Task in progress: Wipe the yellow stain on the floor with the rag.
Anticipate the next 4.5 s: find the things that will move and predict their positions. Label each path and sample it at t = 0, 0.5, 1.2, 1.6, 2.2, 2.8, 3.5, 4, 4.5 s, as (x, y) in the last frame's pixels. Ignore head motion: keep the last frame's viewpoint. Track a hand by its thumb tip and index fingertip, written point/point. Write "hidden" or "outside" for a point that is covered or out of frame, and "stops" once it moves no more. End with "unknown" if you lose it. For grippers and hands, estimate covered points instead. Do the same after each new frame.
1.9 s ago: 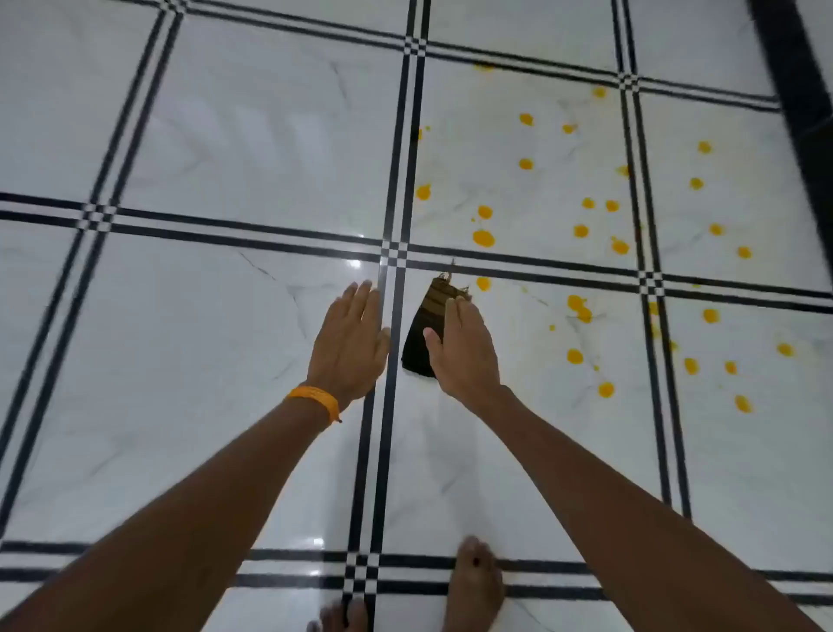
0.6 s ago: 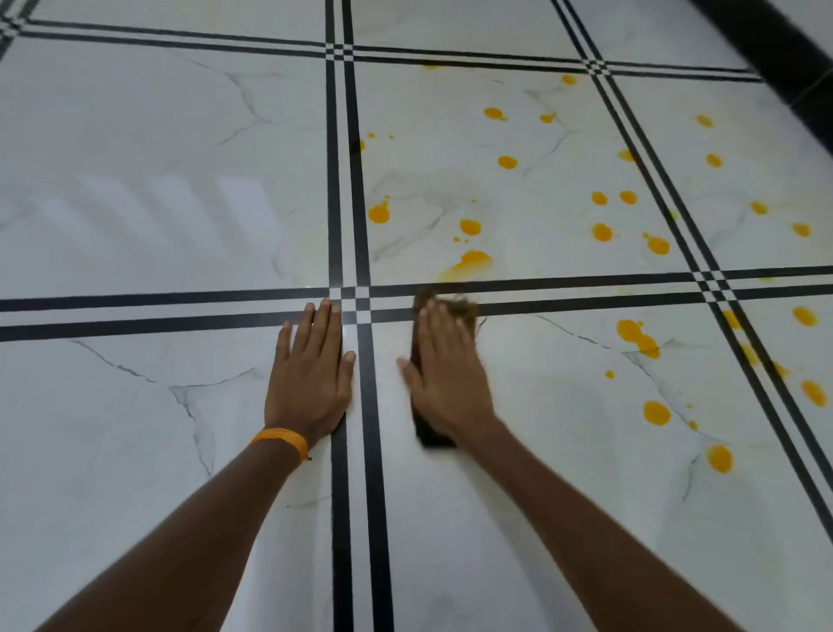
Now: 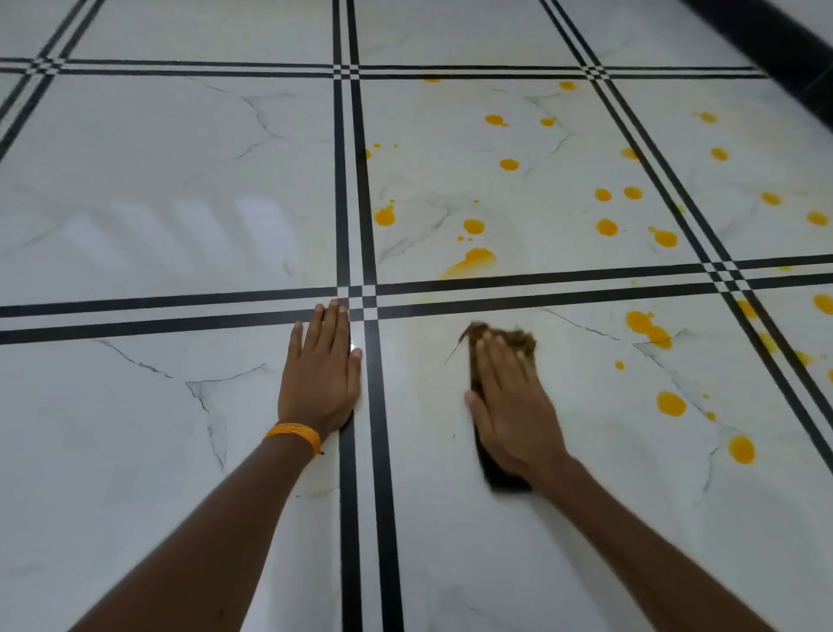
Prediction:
brown and black plaid rag: (502, 407) (501, 328) (502, 430) (648, 510) (746, 440) (621, 352) (721, 411) (726, 402) (767, 447)
left hand: (353, 348)/(339, 309) (350, 348)/(340, 308) (353, 349)/(341, 309) (534, 347)/(518, 305) (536, 350)/(524, 307) (536, 349)/(525, 305) (532, 347)/(524, 305) (532, 347)/(523, 307) (547, 354)/(542, 315)
right hand: (474, 387)/(488, 342) (479, 307)/(492, 278) (475, 414)/(482, 366) (614, 480)/(626, 428) (722, 401)/(755, 385) (598, 324)/(626, 300) (696, 387)/(708, 350) (712, 378)/(728, 349) (751, 418)/(773, 390)

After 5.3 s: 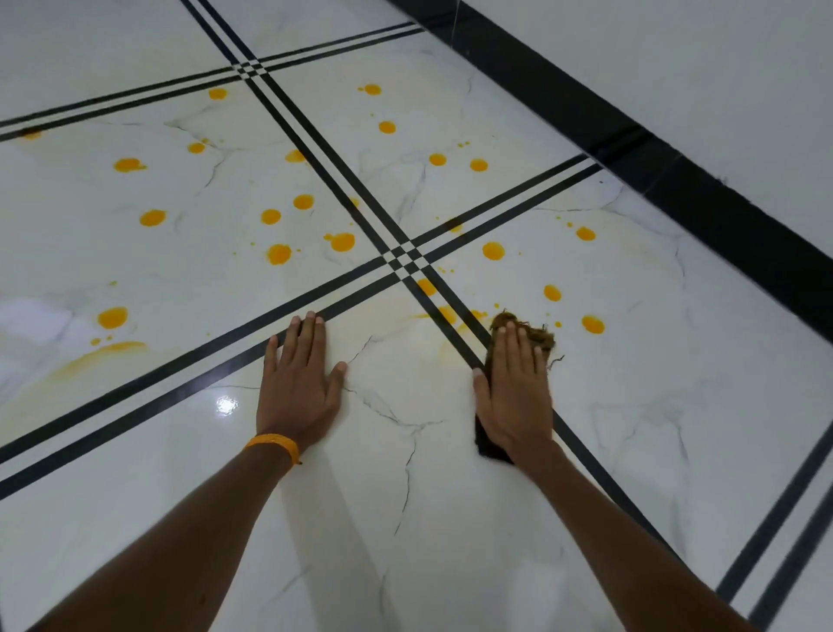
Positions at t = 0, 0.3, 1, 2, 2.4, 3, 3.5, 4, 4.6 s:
brown and black plaid rag: (510, 388) (478, 436) (512, 276) (487, 325) (538, 305) (430, 324) (405, 361) (441, 390) (541, 454)
right hand: (484, 369)/(506, 336) (489, 386)/(491, 361) (518, 310)/(510, 295) (449, 291)/(485, 274) (503, 264)/(548, 261) (382, 294)/(414, 262) (358, 344)/(371, 304) (399, 359)/(419, 321) (502, 413)/(525, 372)

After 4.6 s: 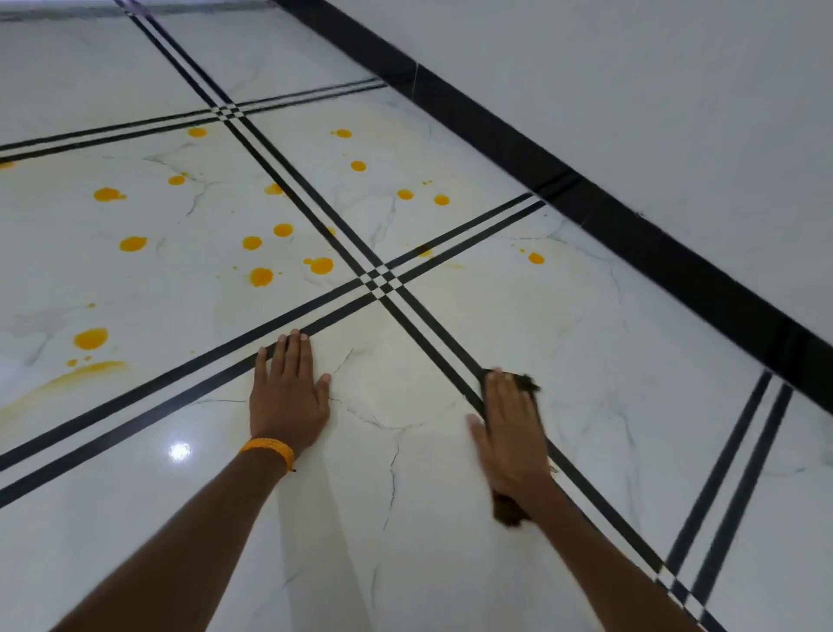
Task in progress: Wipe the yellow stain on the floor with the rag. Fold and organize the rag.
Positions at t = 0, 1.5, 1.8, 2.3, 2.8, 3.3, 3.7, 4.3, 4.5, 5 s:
brown and black plaid rag: (512, 446) (500, 297) (518, 326) (519, 302) (491, 286) (446, 257) (484, 284) (479, 287) (485, 284) (484, 235)
left hand: (323, 371)/(299, 341) (342, 361)/(317, 327) (343, 360)/(319, 326) (411, 319)/(368, 300) (411, 322)/(372, 300) (411, 321)/(373, 299) (410, 322)/(371, 301) (415, 288)/(392, 290) (431, 267)/(417, 279) (423, 212)/(430, 219)
right hand: (475, 410)/(493, 375) (461, 288)/(469, 261) (483, 333)/(472, 297) (489, 302)/(473, 273) (458, 284)/(446, 254) (413, 248)/(412, 222) (448, 281)/(431, 256) (473, 264)/(478, 255) (473, 264)/(478, 260) (497, 219)/(482, 217)

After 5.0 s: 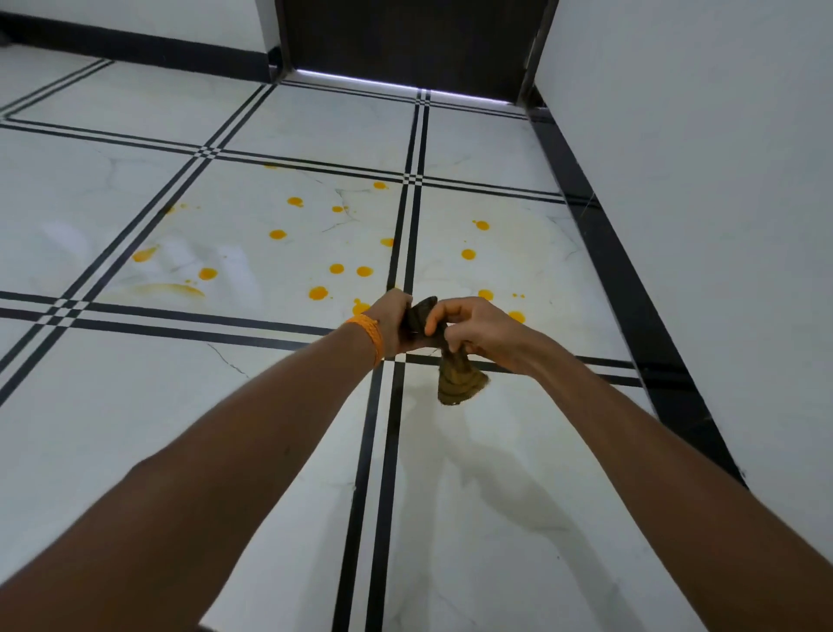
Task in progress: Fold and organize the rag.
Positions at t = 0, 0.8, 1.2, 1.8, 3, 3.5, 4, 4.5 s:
brown and black plaid rag: (450, 357) (453, 346) (461, 307) (461, 332) (470, 305) (440, 305) (463, 303) (448, 299)
left hand: (414, 307)/(430, 317) (449, 299)/(452, 300) (459, 262)/(460, 291) (469, 267)/(466, 281) (429, 236)/(438, 248) (451, 241)/(458, 262) (413, 258)/(420, 236) (422, 251)/(416, 224)
right hand: (452, 346)/(430, 335) (444, 268)/(451, 281) (475, 252)/(465, 279) (483, 241)/(474, 257) (484, 275)/(469, 294) (475, 243)/(465, 243) (482, 276)/(513, 270) (491, 281)/(504, 263)

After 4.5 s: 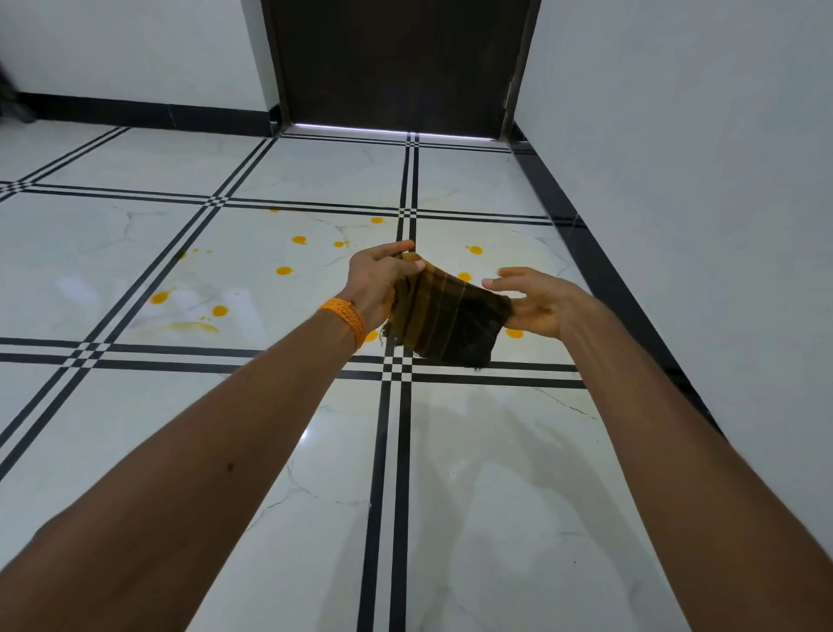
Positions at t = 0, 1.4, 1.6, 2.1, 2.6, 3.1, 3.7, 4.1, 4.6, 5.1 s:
brown and black plaid rag: (446, 314) (444, 315) (460, 285) (451, 321) (453, 283) (454, 304) (465, 305) (453, 304) (387, 76) outside
left hand: (419, 271)/(413, 249) (423, 291)/(429, 283) (433, 262)/(441, 263) (416, 309)/(411, 267) (395, 256)/(408, 229) (376, 285)/(405, 291) (471, 300)/(467, 300) (457, 285)/(460, 273) (346, 44)/(355, 56) outside
right hand: (484, 294)/(496, 278) (489, 296)/(481, 291) (491, 278)/(467, 276) (473, 304)/(462, 302) (499, 275)/(498, 259) (513, 263)/(493, 276) (485, 241)/(492, 223) (467, 274)/(449, 286) (395, 44)/(379, 20) outside

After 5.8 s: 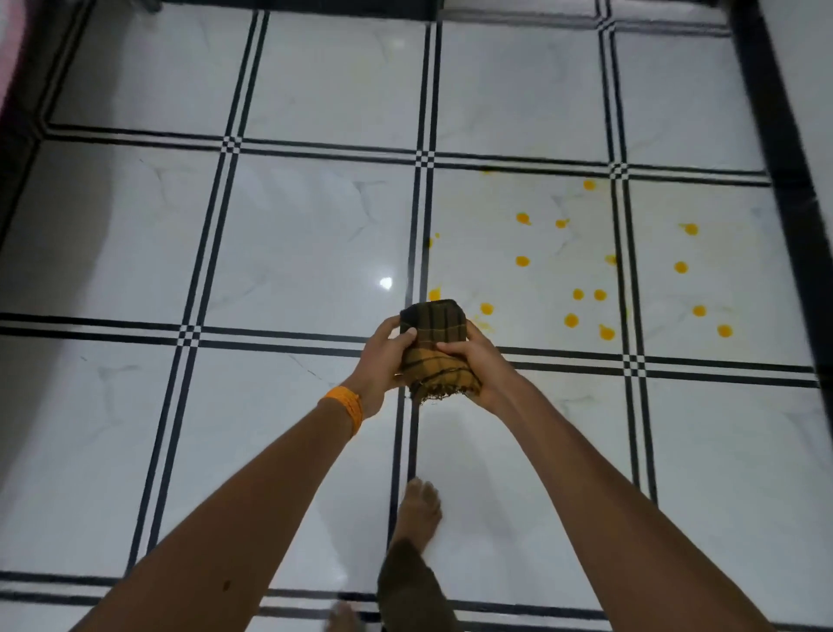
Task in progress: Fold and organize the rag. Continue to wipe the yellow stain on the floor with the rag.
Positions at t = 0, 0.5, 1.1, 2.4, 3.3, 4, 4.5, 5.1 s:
brown and black plaid rag: (436, 349) (403, 319) (405, 315) (489, 304) (498, 311) (497, 264) (490, 244) (440, 233)
left hand: (412, 331)/(414, 317) (384, 311)/(389, 294) (374, 275)/(372, 253) (388, 255)/(384, 233) (391, 252)/(386, 242) (412, 224)/(409, 202) stops
right hand: (437, 350)/(438, 322) (404, 318)/(412, 300) (393, 304)/(405, 284) (480, 286)/(507, 283) (489, 291)/(516, 288) (488, 251)/(507, 239) (481, 229)/(502, 220) (434, 220)/(450, 207)

